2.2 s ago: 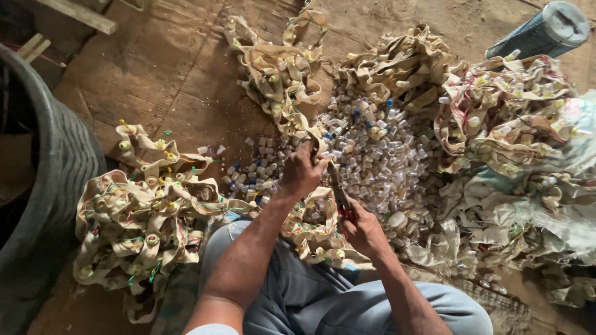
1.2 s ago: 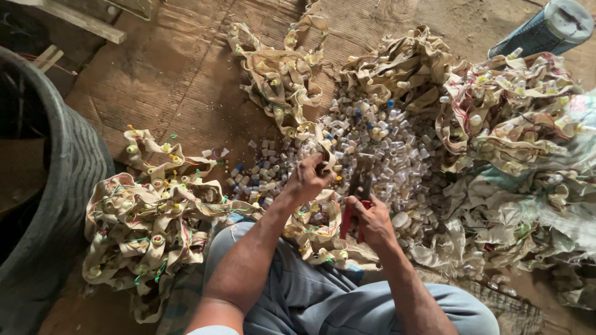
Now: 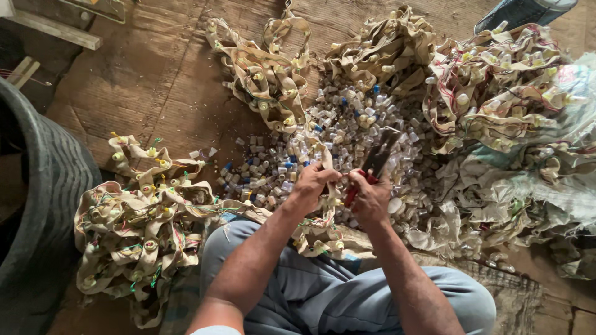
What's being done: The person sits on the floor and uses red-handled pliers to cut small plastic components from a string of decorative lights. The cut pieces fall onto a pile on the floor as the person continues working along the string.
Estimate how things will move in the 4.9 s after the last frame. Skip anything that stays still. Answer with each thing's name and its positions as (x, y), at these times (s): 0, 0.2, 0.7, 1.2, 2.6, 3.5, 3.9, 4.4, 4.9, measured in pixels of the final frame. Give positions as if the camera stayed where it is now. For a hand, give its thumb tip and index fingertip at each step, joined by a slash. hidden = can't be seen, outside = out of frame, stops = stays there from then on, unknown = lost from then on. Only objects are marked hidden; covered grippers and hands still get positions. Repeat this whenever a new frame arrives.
red-handled pliers: (372, 166) (374, 165) (347, 193) (334, 192) (352, 194) (367, 169) (366, 169) (360, 169) (344, 187)
beige strip of decorative lights: (326, 162) (324, 162) (297, 142) (294, 142) (304, 144) (339, 171) (328, 161) (316, 153) (301, 142)
left hand: (337, 174)/(336, 175) (335, 176)/(337, 171) (317, 150)/(307, 145) (315, 149)/(306, 137) (316, 154)/(314, 146) (350, 203)/(339, 197) (334, 173)/(334, 176) (329, 168)/(325, 166) (317, 150)/(312, 150)
right hand: (355, 172)/(360, 169) (356, 169)/(360, 166) (340, 189)/(342, 192) (331, 207)/(328, 193) (346, 186)/(342, 193) (349, 173)/(351, 177) (350, 174)/(354, 174) (349, 176)/(355, 166) (342, 192)/(339, 187)

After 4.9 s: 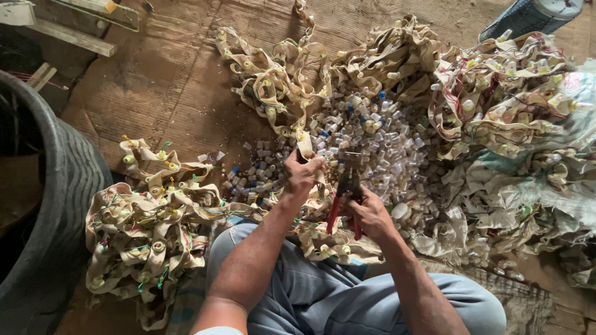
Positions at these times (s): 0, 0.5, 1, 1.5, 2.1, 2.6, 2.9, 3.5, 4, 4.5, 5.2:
red-handled pliers: (347, 193) (335, 197) (336, 198) (337, 196) (343, 190) (369, 170) (367, 169) (369, 176) (363, 179) (348, 189) (333, 189)
beige strip of decorative lights: (305, 149) (303, 146) (308, 145) (312, 146) (308, 146) (333, 166) (341, 174) (331, 166) (310, 154) (297, 146) (299, 144)
left hand: (321, 157)/(315, 156) (319, 154)/(315, 152) (320, 157)/(315, 153) (322, 160)/(318, 153) (315, 160)/(318, 155) (325, 187)/(329, 186) (337, 195)/(338, 186) (339, 176)/(339, 175) (324, 168)/(320, 166) (311, 152)/(307, 153) (310, 154)/(307, 154)
right hand: (346, 197)/(342, 193) (336, 218)/(331, 191) (341, 220)/(335, 188) (341, 217)/(335, 186) (334, 194)/(337, 206) (357, 178)/(356, 171) (351, 178)/(356, 176) (355, 176)/(356, 179) (355, 188)/(356, 185) (347, 199)/(343, 195) (341, 218)/(335, 189)

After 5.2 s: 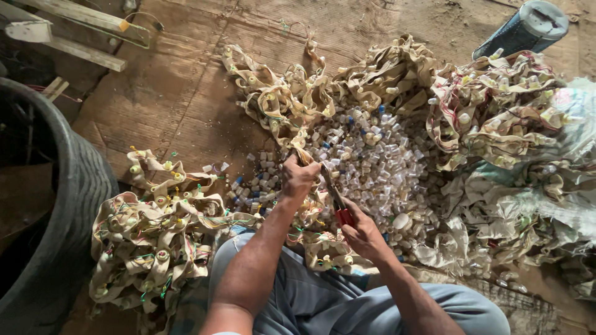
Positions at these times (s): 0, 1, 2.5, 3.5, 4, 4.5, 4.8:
red-handled pliers: (337, 200) (354, 189) (378, 173) (337, 205) stops
beige strip of decorative lights: (304, 155) (310, 159) (328, 175) (313, 157) (317, 160) stops
left hand: (314, 165)/(311, 165) (322, 171)/(319, 166) (338, 189)/(340, 188) (315, 167)/(314, 161) (319, 171)/(318, 163) (320, 173)/(322, 167) (323, 172)/(324, 164)
right hand: (345, 228)/(339, 199) (350, 202)/(347, 206) (362, 187)/(371, 177) (338, 228)/(338, 206) stops

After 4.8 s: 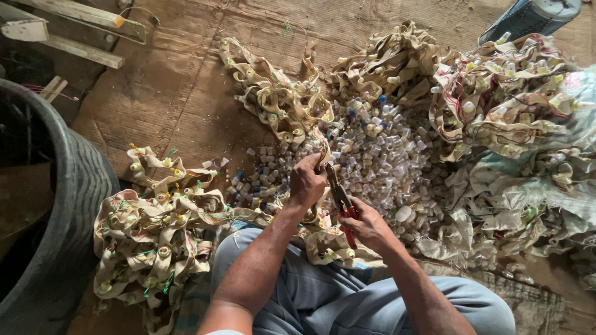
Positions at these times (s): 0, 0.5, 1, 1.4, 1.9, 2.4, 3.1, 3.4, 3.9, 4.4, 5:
red-handled pliers: (341, 200) (356, 190) (358, 186) (370, 178) (370, 178) (370, 180) (368, 178) (367, 186) (358, 186) (347, 192) (346, 193)
beige strip of decorative lights: (322, 154) (315, 152) (326, 164) (340, 189) (340, 197) (335, 175) (330, 172) (317, 163) (305, 153) (305, 152) (313, 152)
left hand: (325, 166)/(326, 158) (321, 165)/(323, 155) (323, 179)/(332, 174) (335, 205)/(343, 203) (339, 215)/(346, 215) (345, 179)/(344, 179) (347, 189)/(343, 178) (334, 177)/(327, 167) (325, 163)/(317, 156) (322, 163)/(316, 156) (313, 171)/(313, 159)
right hand: (341, 220)/(340, 199) (348, 198)/(348, 205) (349, 193)/(348, 192) (354, 186)/(355, 184) (354, 189)/(359, 181) (359, 183)/(364, 181) (354, 185)/(363, 178) (355, 192)/(362, 187) (359, 202)/(355, 200) (359, 215)/(357, 203) (363, 218)/(356, 203)

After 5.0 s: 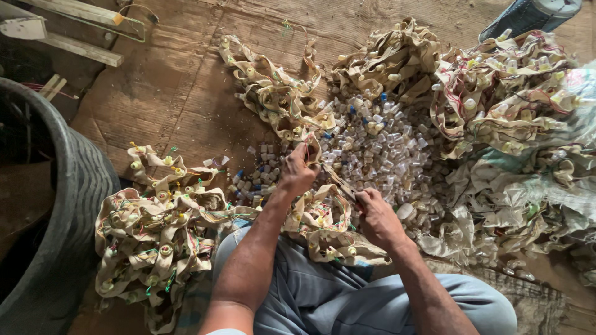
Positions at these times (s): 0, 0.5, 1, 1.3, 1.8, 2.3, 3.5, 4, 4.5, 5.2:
red-handled pliers: (346, 190) (346, 190) (348, 189) (355, 188) (345, 189) (341, 191) (355, 187) (365, 186) (370, 182) (362, 177)
beige strip of decorative lights: (312, 149) (319, 151) (313, 146) (308, 145) (307, 145) (308, 147) (307, 151) (308, 156) (335, 191) (333, 179)
left hand: (313, 168)/(312, 156) (309, 168)/(313, 151) (318, 168)/(320, 159) (319, 163)/(316, 153) (319, 162)/(314, 155) (319, 164)/(314, 155) (315, 170)/(316, 152) (310, 156)/(310, 166) (328, 193)/(338, 204) (339, 188)/(340, 190)
right hand: (363, 214)/(356, 199) (361, 211)/(358, 202) (345, 196)/(350, 212) (349, 198)/(351, 206) (349, 210)/(345, 195) (348, 216)/(341, 193) (346, 197)/(347, 209) (361, 190)/(359, 198) (358, 187)/(359, 183) (347, 197)/(355, 184)

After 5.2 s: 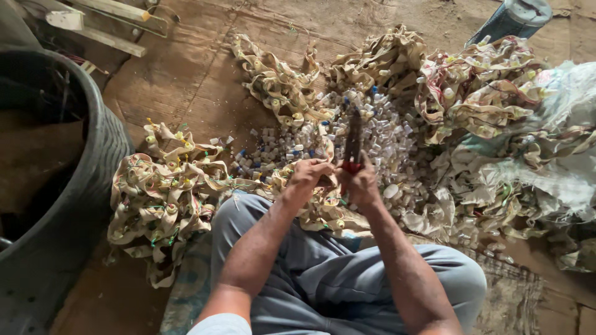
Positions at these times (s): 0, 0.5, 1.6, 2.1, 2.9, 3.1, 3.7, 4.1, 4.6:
red-handled pliers: (352, 154) (357, 150) (338, 171) (333, 171) (334, 175) (334, 174) (346, 168) (364, 155) (366, 153)
beige strip of decorative lights: (326, 156) (318, 154) (295, 128) (303, 127) (314, 134) (315, 136) (306, 129) (323, 147) (338, 165)
left hand: (331, 165)/(332, 167) (332, 165)/(329, 163) (315, 135)/(313, 135) (319, 136)/(314, 137) (320, 144)/(315, 142) (321, 144)/(315, 141) (317, 141)/(316, 140) (323, 167)/(328, 162) (335, 184)/(342, 182)
right hand: (338, 172)/(346, 161) (343, 165)/(351, 154) (336, 179)/(330, 170) (340, 200)/(334, 170) (337, 201)/(336, 174) (335, 194)/(333, 172) (340, 174)/(345, 183) (358, 161)/(353, 158) (350, 162)/(349, 162)

